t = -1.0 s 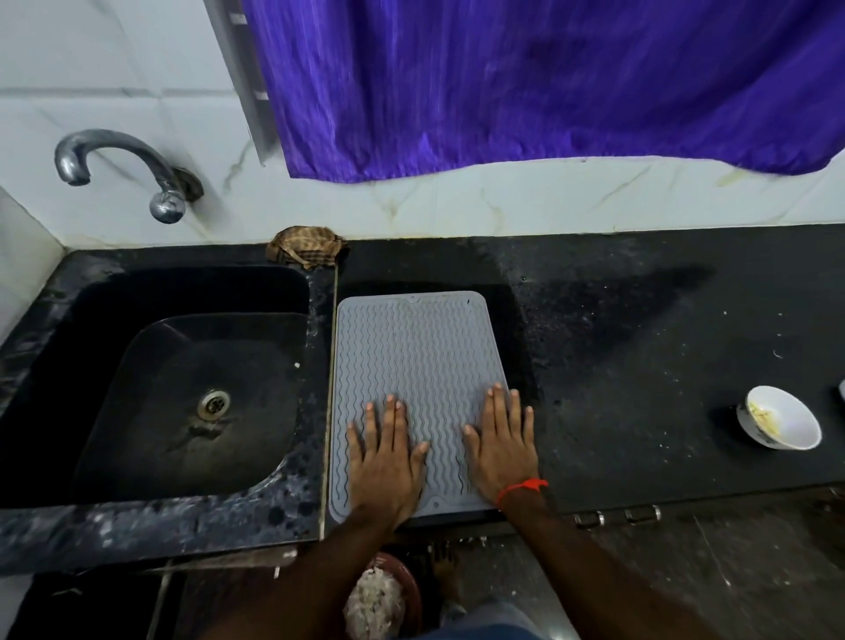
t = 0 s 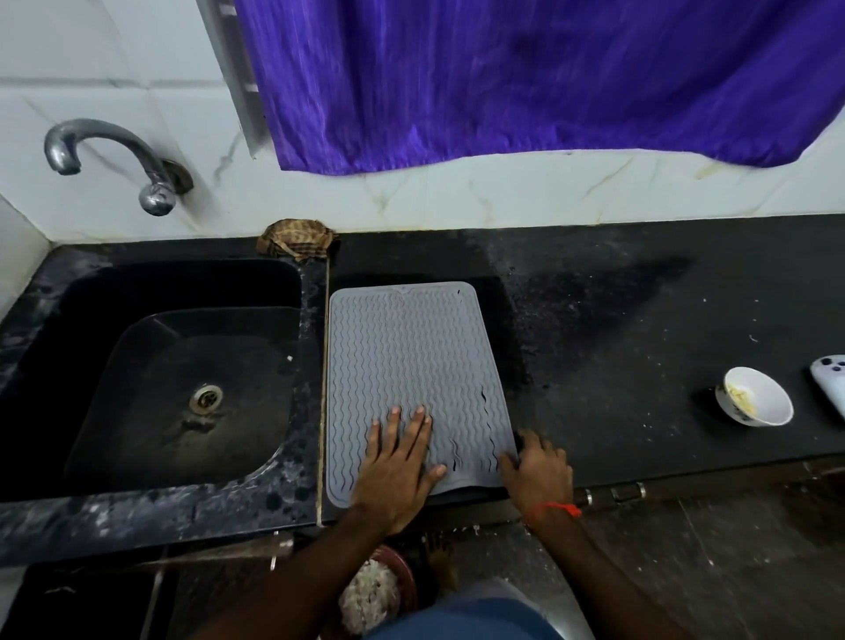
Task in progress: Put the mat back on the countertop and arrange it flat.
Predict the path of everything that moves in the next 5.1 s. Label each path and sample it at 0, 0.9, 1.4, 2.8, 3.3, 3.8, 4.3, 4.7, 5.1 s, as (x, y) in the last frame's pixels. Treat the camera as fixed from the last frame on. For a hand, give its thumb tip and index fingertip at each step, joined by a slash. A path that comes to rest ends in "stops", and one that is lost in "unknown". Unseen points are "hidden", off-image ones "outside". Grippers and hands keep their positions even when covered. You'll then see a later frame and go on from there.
left hand: (441, 465)/(423, 418) (461, 492)/(463, 451) (449, 480)/(439, 430) (452, 480)/(448, 427) (449, 498)/(453, 447) (446, 499)/(451, 451) (482, 501)/(491, 452) (482, 502)/(489, 452) (483, 503)/(495, 457)
right hand: (502, 452)/(520, 433) (516, 459)/(517, 442) (464, 503)/(470, 464) (475, 483)/(474, 453) (471, 480)/(488, 438) (490, 465)/(501, 431) (525, 465)/(524, 453) (520, 455)/(517, 450) (521, 456)/(516, 445)

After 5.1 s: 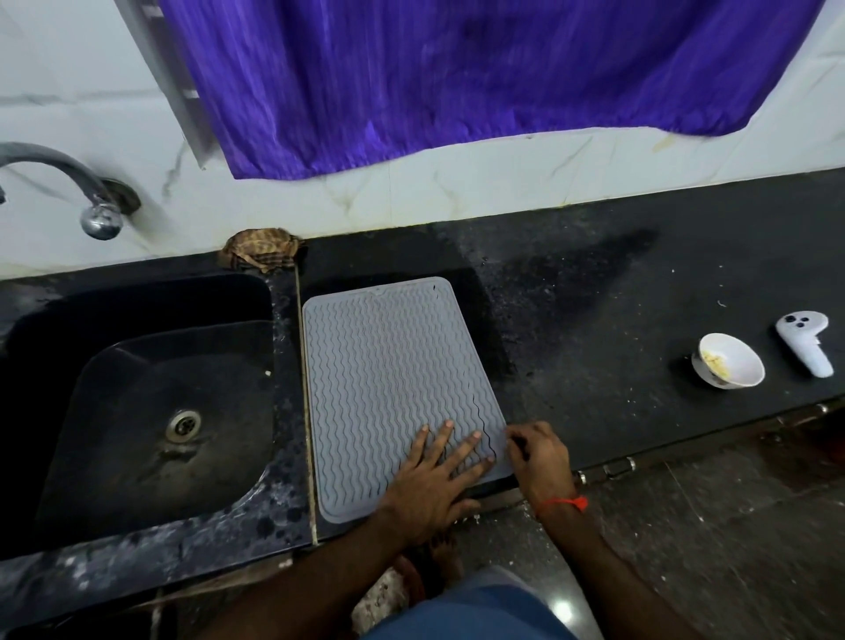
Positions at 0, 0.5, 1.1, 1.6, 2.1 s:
left hand: (479, 498)/(485, 451) (476, 501)/(482, 452) (458, 480)/(449, 428) (400, 457)/(387, 413) (393, 438)/(366, 416)
right hand: (511, 447)/(505, 436) (505, 450)/(501, 442) (497, 450)/(492, 444) (419, 475)/(429, 421) (370, 458)/(366, 427)

